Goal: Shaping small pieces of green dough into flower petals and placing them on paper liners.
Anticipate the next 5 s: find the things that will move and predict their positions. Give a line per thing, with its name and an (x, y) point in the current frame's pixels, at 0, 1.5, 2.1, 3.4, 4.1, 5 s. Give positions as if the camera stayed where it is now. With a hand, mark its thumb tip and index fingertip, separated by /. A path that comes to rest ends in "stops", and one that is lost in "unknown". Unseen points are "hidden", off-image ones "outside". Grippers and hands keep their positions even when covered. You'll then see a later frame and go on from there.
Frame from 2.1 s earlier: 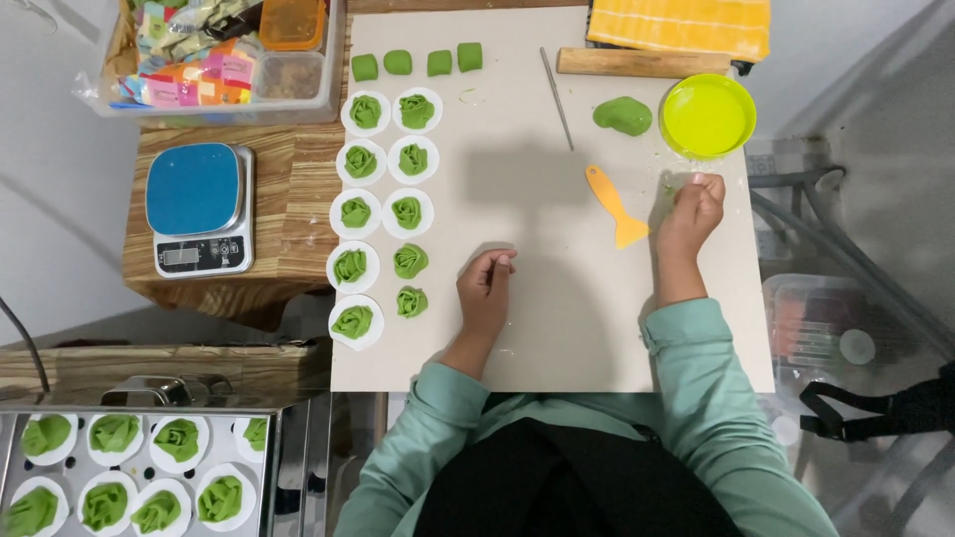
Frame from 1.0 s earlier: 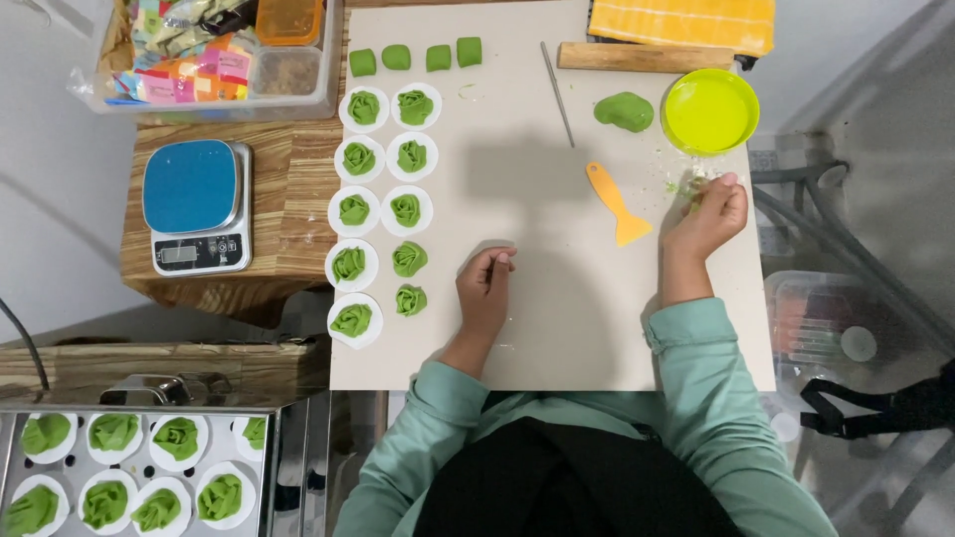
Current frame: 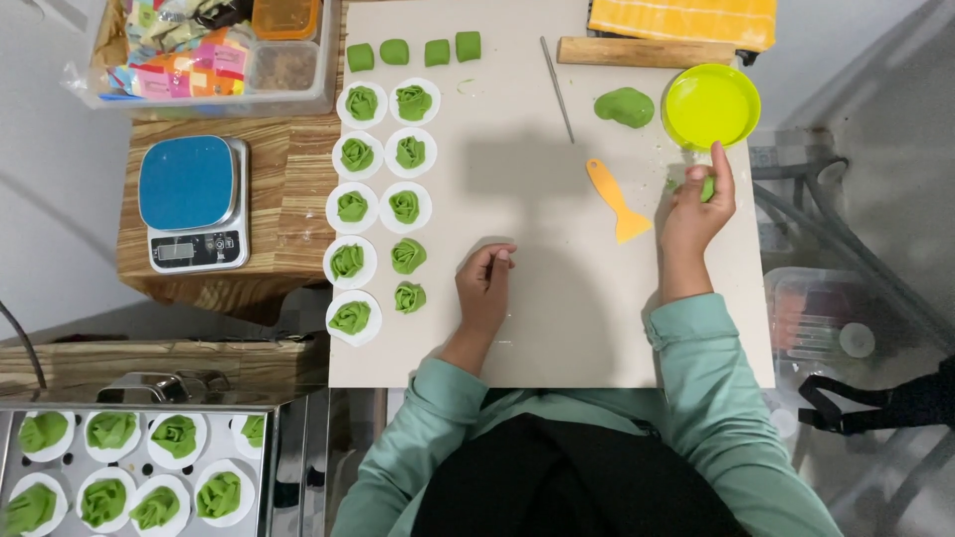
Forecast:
small green dough piece: (706, 188) (688, 193) (678, 194) hidden (696, 187) (699, 188)
right hand: (702, 170)/(720, 146) (685, 184)/(677, 192) (705, 180)/(686, 188) (699, 175)/(686, 185) (692, 173)/(720, 171) (688, 176)/(721, 167)

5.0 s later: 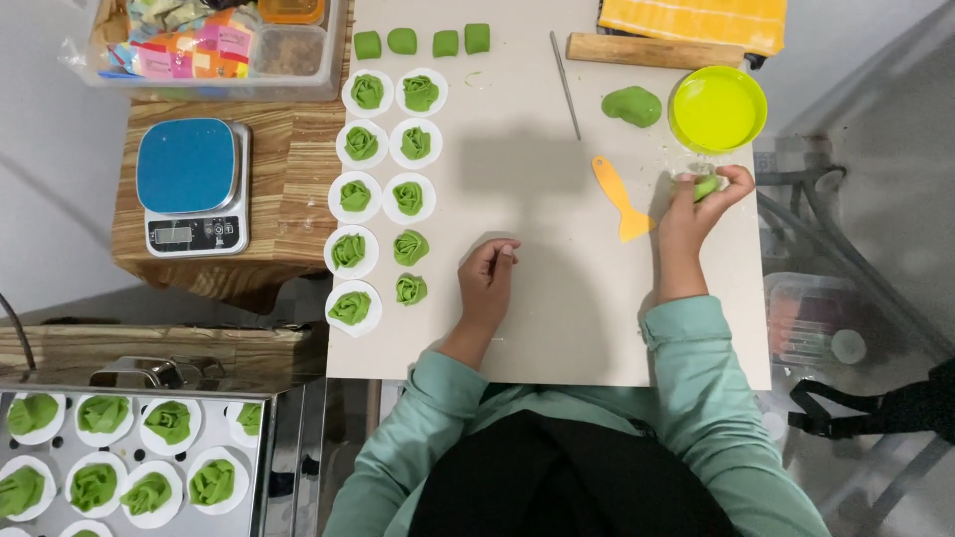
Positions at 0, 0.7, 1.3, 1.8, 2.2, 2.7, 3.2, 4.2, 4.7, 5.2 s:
small green dough piece: (706, 186) (703, 197) (702, 185) (690, 198) (692, 200) (695, 202) (702, 180) (693, 195) (708, 184) (695, 191)
right hand: (695, 174)/(729, 167) (703, 173)/(687, 187) (695, 173)/(717, 176) (733, 177)/(684, 192) (700, 174)/(671, 199) (688, 178)/(673, 198) (697, 170)/(707, 165) (670, 170)/(670, 182) (704, 176)/(723, 176) (741, 185)/(693, 173)

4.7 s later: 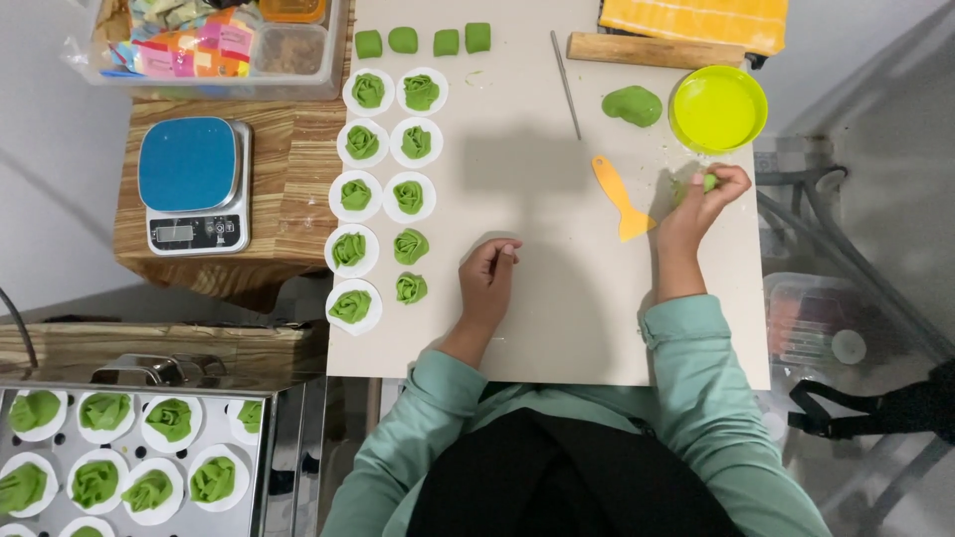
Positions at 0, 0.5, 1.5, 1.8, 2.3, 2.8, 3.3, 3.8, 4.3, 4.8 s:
small green dough piece: (709, 182) (696, 190) (521, 237) (494, 241) (491, 232) (490, 215) (484, 225) (467, 227) (484, 224) (481, 224)
left hand: (505, 244)/(518, 245) (506, 243)/(520, 245) (511, 246)/(504, 234) (503, 237)/(500, 221) (464, 200)/(495, 227) (477, 197)/(471, 196) (450, 190)/(494, 198) (441, 191)/(469, 225) (478, 191)/(482, 199) (474, 194)/(486, 213)
right hand: (705, 175)/(723, 174) (742, 184)/(694, 172) (519, 246)/(526, 228) (507, 250)/(505, 237) (537, 234)/(529, 224) (535, 224)/(530, 216) (535, 222)/(525, 216) (533, 223)/(522, 216) (549, 213)/(548, 200) (602, 183)/(613, 160)

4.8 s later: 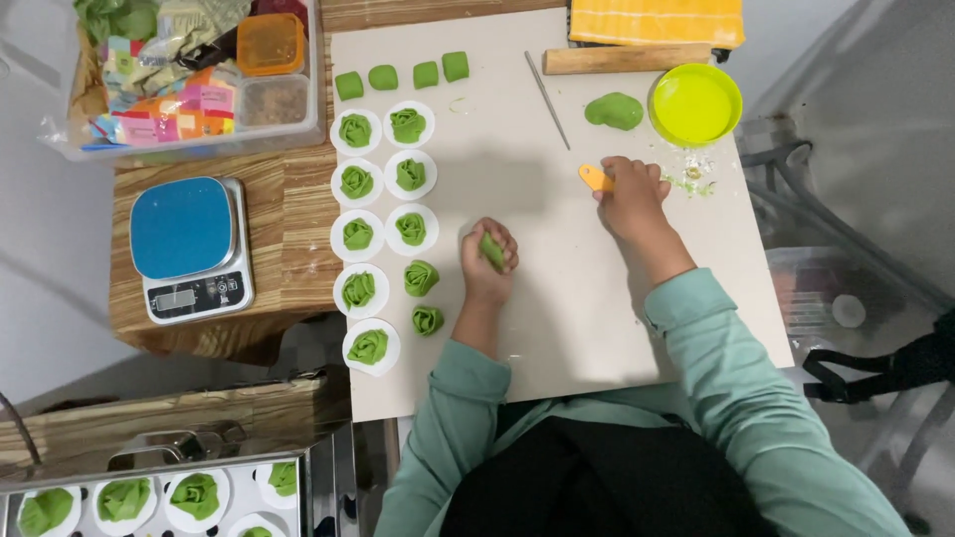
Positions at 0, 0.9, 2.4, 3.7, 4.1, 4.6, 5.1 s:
small green dough piece: (491, 251) (499, 250) (490, 245) (464, 248) (464, 253) (495, 253) (537, 227)
orange plastic scraper: (612, 191) (647, 239) (759, 250) (540, 303) (610, 181) (646, 198) (646, 198)
left hand: (480, 222)/(495, 239) (501, 223)/(498, 219) (469, 213)/(490, 228) (429, 214)/(460, 234) (451, 222)/(467, 252) (503, 234)/(479, 202) (531, 229)/(517, 202)
right hand: (599, 193)/(606, 169) (647, 248)/(633, 239) (766, 243)/(756, 254) (541, 307)/(532, 307) (608, 195)/(604, 184) (568, 230)/(557, 206) (526, 237)/(529, 213)

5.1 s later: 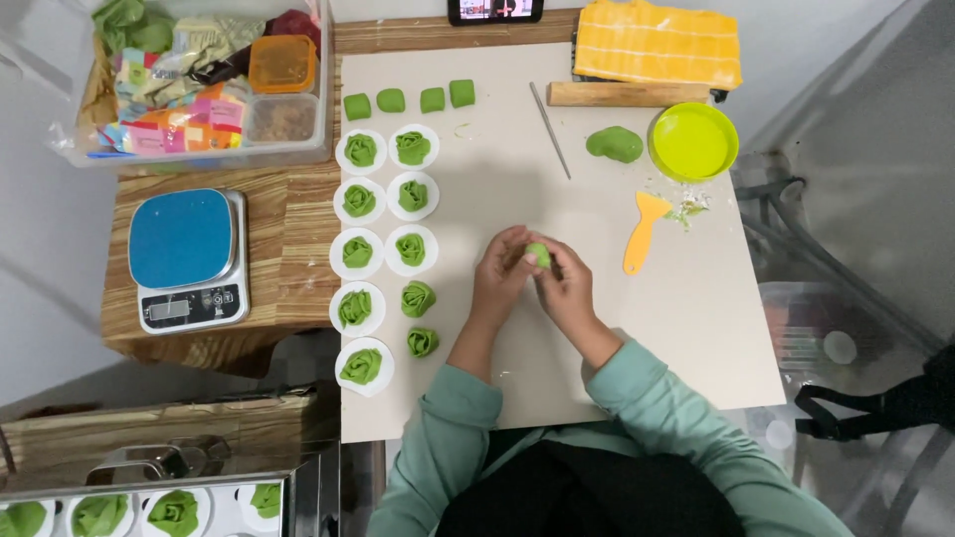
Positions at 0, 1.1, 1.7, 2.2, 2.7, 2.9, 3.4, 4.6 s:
small green dough piece: (539, 255) (520, 259) (543, 261) (519, 261) (551, 259) (547, 256) (545, 254) (554, 257)
left hand: (533, 257)/(520, 229) (519, 257)/(522, 248) (560, 276)/(532, 240) (515, 257)/(524, 249) (550, 272)/(537, 234) (549, 270)/(523, 230) (538, 270)/(534, 240) (559, 278)/(543, 242)
right hand: (528, 265)/(532, 241) (524, 281)/(530, 243) (557, 251)/(534, 240) (527, 285)/(530, 239) (554, 260)/(541, 251) (556, 258)/(538, 251) (549, 261)/(536, 239) (560, 256)/(545, 247)

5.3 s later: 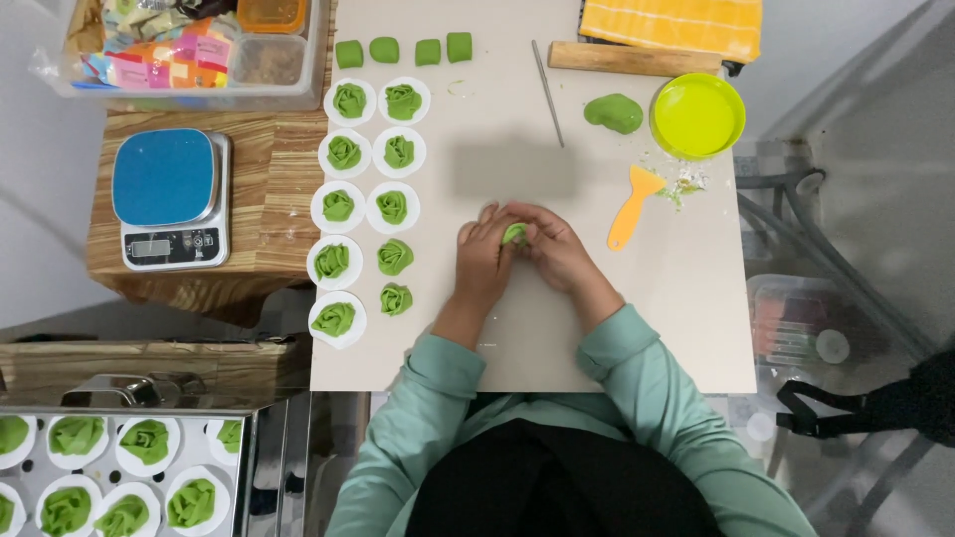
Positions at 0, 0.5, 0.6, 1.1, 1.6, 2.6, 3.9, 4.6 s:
small green dough piece: (515, 233) (531, 227) (522, 227) (455, 222) (457, 225) (461, 232) hidden (459, 236)
left hand: (518, 236)/(519, 218) (542, 252)/(522, 203) (533, 242)/(509, 202) (459, 221)/(457, 196) (457, 231)/(464, 264) (483, 219)/(466, 202) (463, 222)/(478, 257) (471, 217)/(471, 229)
right hand: (525, 224)/(510, 207) (540, 214)/(520, 209) (540, 209)/(510, 193) (547, 212)/(504, 193) (562, 200)/(511, 189) (541, 213)/(516, 189) stops

